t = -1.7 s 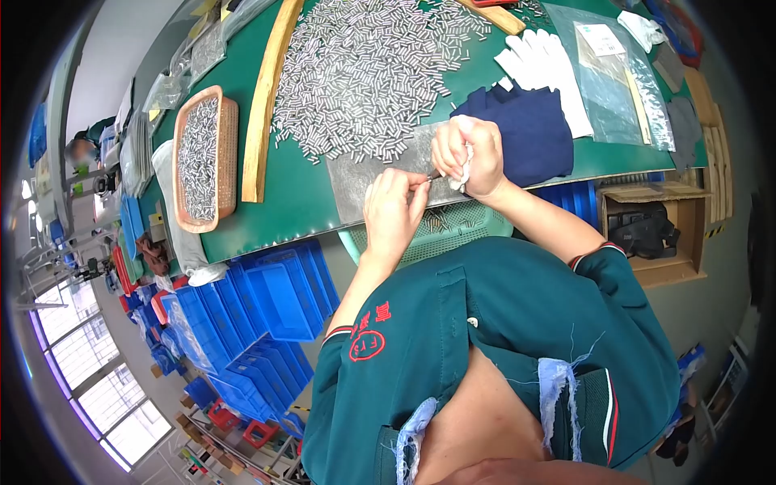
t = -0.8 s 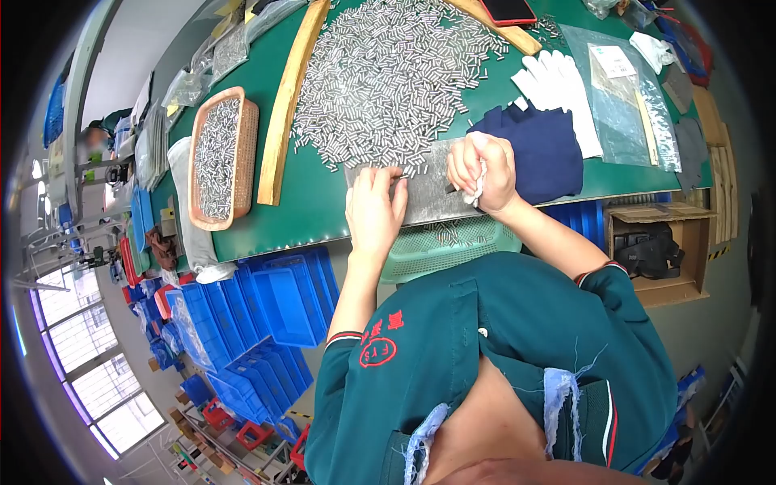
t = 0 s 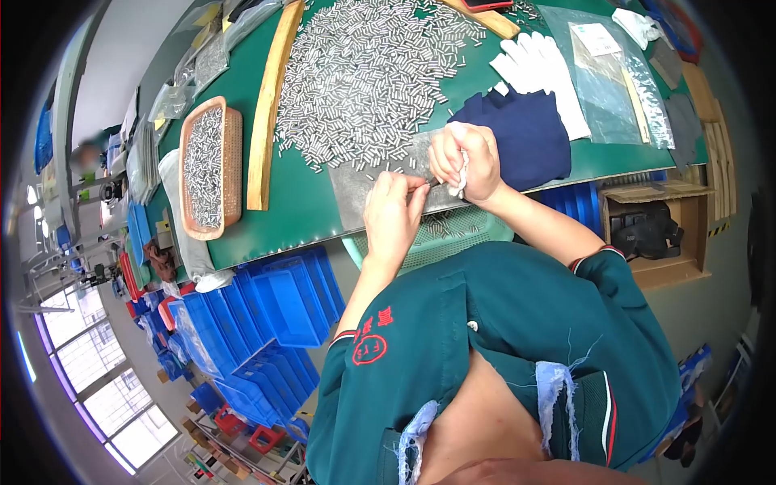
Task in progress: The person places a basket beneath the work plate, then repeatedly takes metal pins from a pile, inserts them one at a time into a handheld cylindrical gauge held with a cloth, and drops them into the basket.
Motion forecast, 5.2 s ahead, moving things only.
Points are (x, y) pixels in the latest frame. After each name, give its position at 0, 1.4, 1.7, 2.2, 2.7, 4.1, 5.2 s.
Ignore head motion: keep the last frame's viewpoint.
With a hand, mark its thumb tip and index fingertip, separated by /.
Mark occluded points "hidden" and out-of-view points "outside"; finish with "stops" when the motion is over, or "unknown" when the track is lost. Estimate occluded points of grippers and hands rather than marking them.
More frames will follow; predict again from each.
right hand: (458, 120)/(464, 163) (461, 119)/(463, 161) (454, 124)/(462, 166) (449, 137)/(458, 176) (450, 149)/(455, 180) (464, 119)/(463, 161) (456, 123)/(462, 164)

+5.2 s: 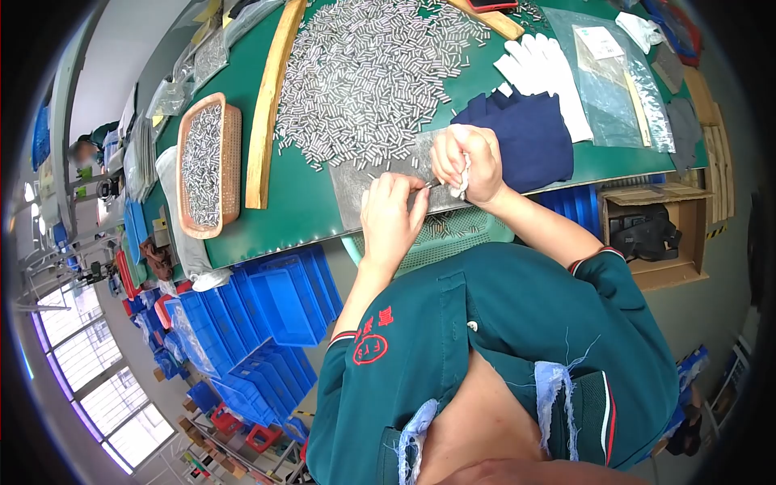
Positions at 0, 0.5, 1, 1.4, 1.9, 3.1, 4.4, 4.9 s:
cylindrical gauge tool wrapped in white cloth: (460, 176) (459, 182) (461, 175) (452, 195) (458, 172) (460, 172) (459, 183) (462, 175)
small metal pin: hidden hidden hidden hidden (414, 163) (429, 182) stops
left hand: (423, 193)/(418, 188) (424, 194)/(419, 189) (424, 194)/(419, 189) (424, 195)/(420, 190) (415, 171)/(407, 167) (422, 189)/(418, 185) stops
right hand: (461, 124)/(466, 165) (455, 136)/(463, 174) (465, 123)/(468, 165) (452, 149)/(459, 182) (464, 119)/(465, 160) (466, 123)/(466, 163) (455, 135)/(463, 176) (466, 119)/(468, 163)

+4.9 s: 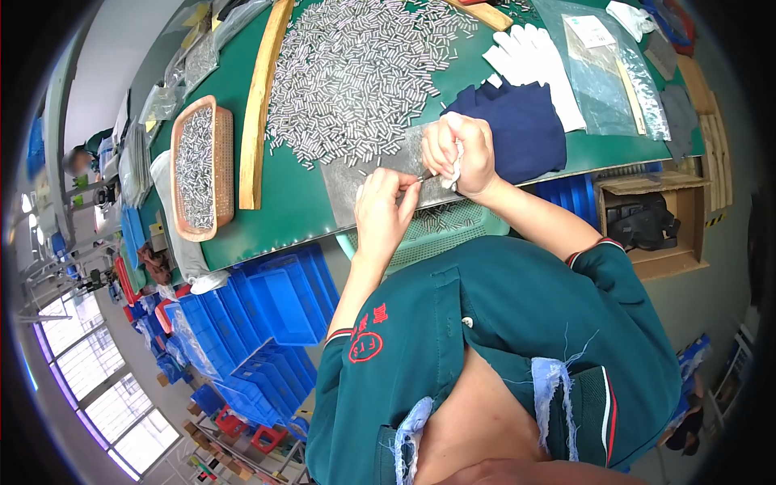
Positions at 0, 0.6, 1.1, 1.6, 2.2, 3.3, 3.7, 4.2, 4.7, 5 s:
small metal pin: (421, 179) (428, 196) hidden hidden hidden hidden hidden hidden hidden hidden
small metal pin: hidden hidden hidden (411, 175) (421, 176) (419, 177) (416, 179) (421, 179) (420, 179) (432, 204)
left hand: (417, 188)/(410, 186) (424, 203)/(419, 201) (376, 163)/(364, 157) (411, 182)/(405, 175) (415, 184)/(409, 182) (414, 187)/(414, 181) (415, 186)/(409, 182) (415, 188)/(411, 185) (415, 188)/(411, 185) (421, 206)/(418, 198)
right hand: (453, 111)/(458, 156) (446, 115)/(451, 157) (449, 105)/(454, 150) (452, 107)/(456, 151) (449, 121)/(454, 162) (450, 111)/(452, 153) (453, 111)/(456, 155) (444, 122)/(452, 165) (441, 135)/(449, 172) (441, 114)/(447, 157)

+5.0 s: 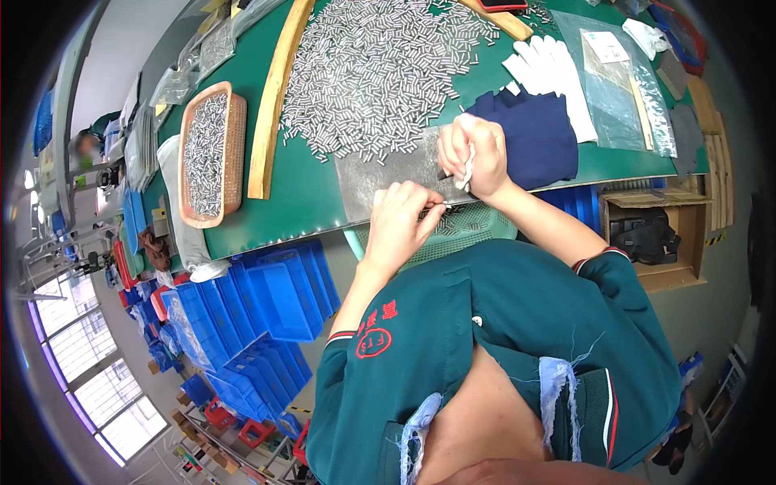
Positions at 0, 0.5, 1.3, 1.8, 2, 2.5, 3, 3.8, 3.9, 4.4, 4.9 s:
small metal pin: hidden hidden hidden hidden hidden hidden hidden hidden hidden (408, 148) (445, 175)
left hand: (434, 206)/(432, 198) (384, 165)/(382, 159) (431, 182)/(423, 178) (431, 182)/(423, 179) (431, 182)/(424, 179) (427, 184)/(429, 179) (426, 185)/(421, 179) (427, 186)/(423, 183) (427, 186)/(424, 184) (406, 157)/(407, 146) (441, 180)/(435, 174)
right hand: (465, 116)/(466, 158) (470, 105)/(471, 148) (478, 109)/(476, 153) (482, 112)/(478, 154) (484, 111)/(480, 153) (477, 111)/(474, 152) (472, 113)/(474, 156) (469, 120)/(470, 161) (465, 124)/(467, 164) (468, 112)/(471, 154) (483, 111)/(477, 151)

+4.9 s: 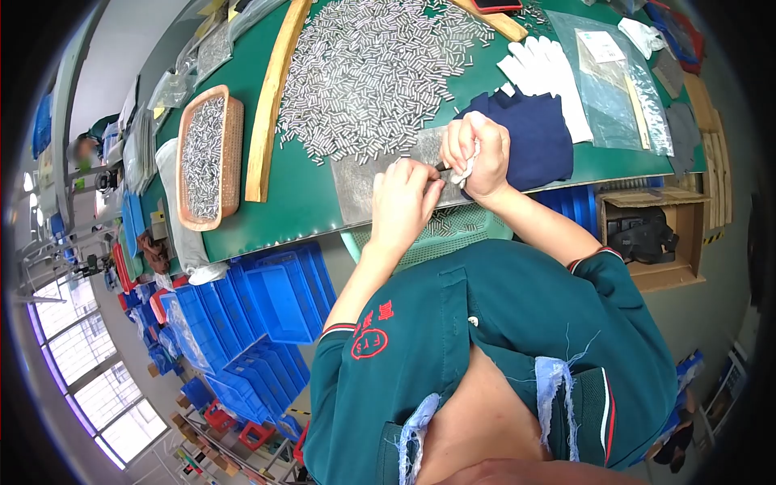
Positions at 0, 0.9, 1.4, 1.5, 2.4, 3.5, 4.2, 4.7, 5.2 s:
cylindrical gauge tool wrapped in white cloth: (463, 164) (463, 169) (457, 184) (455, 189) (465, 171) stops
small metal pin: hidden hidden hidden hidden hidden hidden (410, 152) (421, 179) (432, 178)
left hand: (436, 182)/(430, 176) (424, 183)/(417, 180) (424, 183)/(416, 181) (423, 184)/(416, 179) (425, 186)/(419, 182) (428, 195)/(422, 191) (406, 162)/(400, 151) (417, 187)/(411, 178) (427, 184)/(420, 183)
right hand: (476, 113)/(471, 152) (469, 118)/(468, 158) (460, 146)/(463, 177) (456, 146)/(463, 175) (470, 118)/(472, 159) (465, 119)/(468, 159) (466, 115)/(468, 157) (468, 117)/(467, 158) (473, 117)/(473, 160)

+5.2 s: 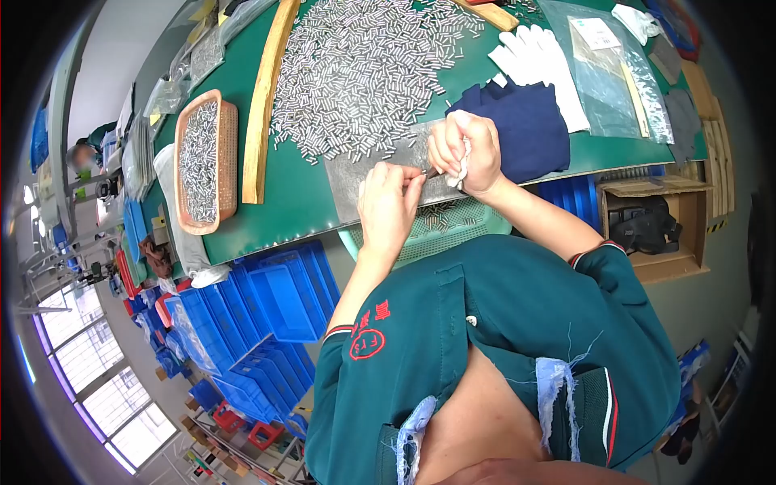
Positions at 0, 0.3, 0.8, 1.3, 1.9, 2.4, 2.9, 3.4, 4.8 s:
cylindrical gauge tool wrapped in white cloth: (458, 165) (454, 166) (445, 180) (453, 164) (453, 173) (455, 165) stops
left hand: (421, 179)/(414, 178) (421, 182)/(413, 179) (421, 183)/(415, 179) (418, 185)/(415, 181) (421, 186)/(414, 185) (422, 186)/(414, 183) (418, 198)/(411, 193) (420, 180)/(409, 179) (419, 183)/(412, 178)
right hand: (462, 110)/(465, 153) (452, 114)/(459, 156) (442, 132)/(448, 169) (457, 108)/(461, 151) (450, 117)/(459, 159) (456, 113)/(460, 156) (455, 106)/(459, 148) (457, 108)/(461, 151) (458, 113)/(463, 156)

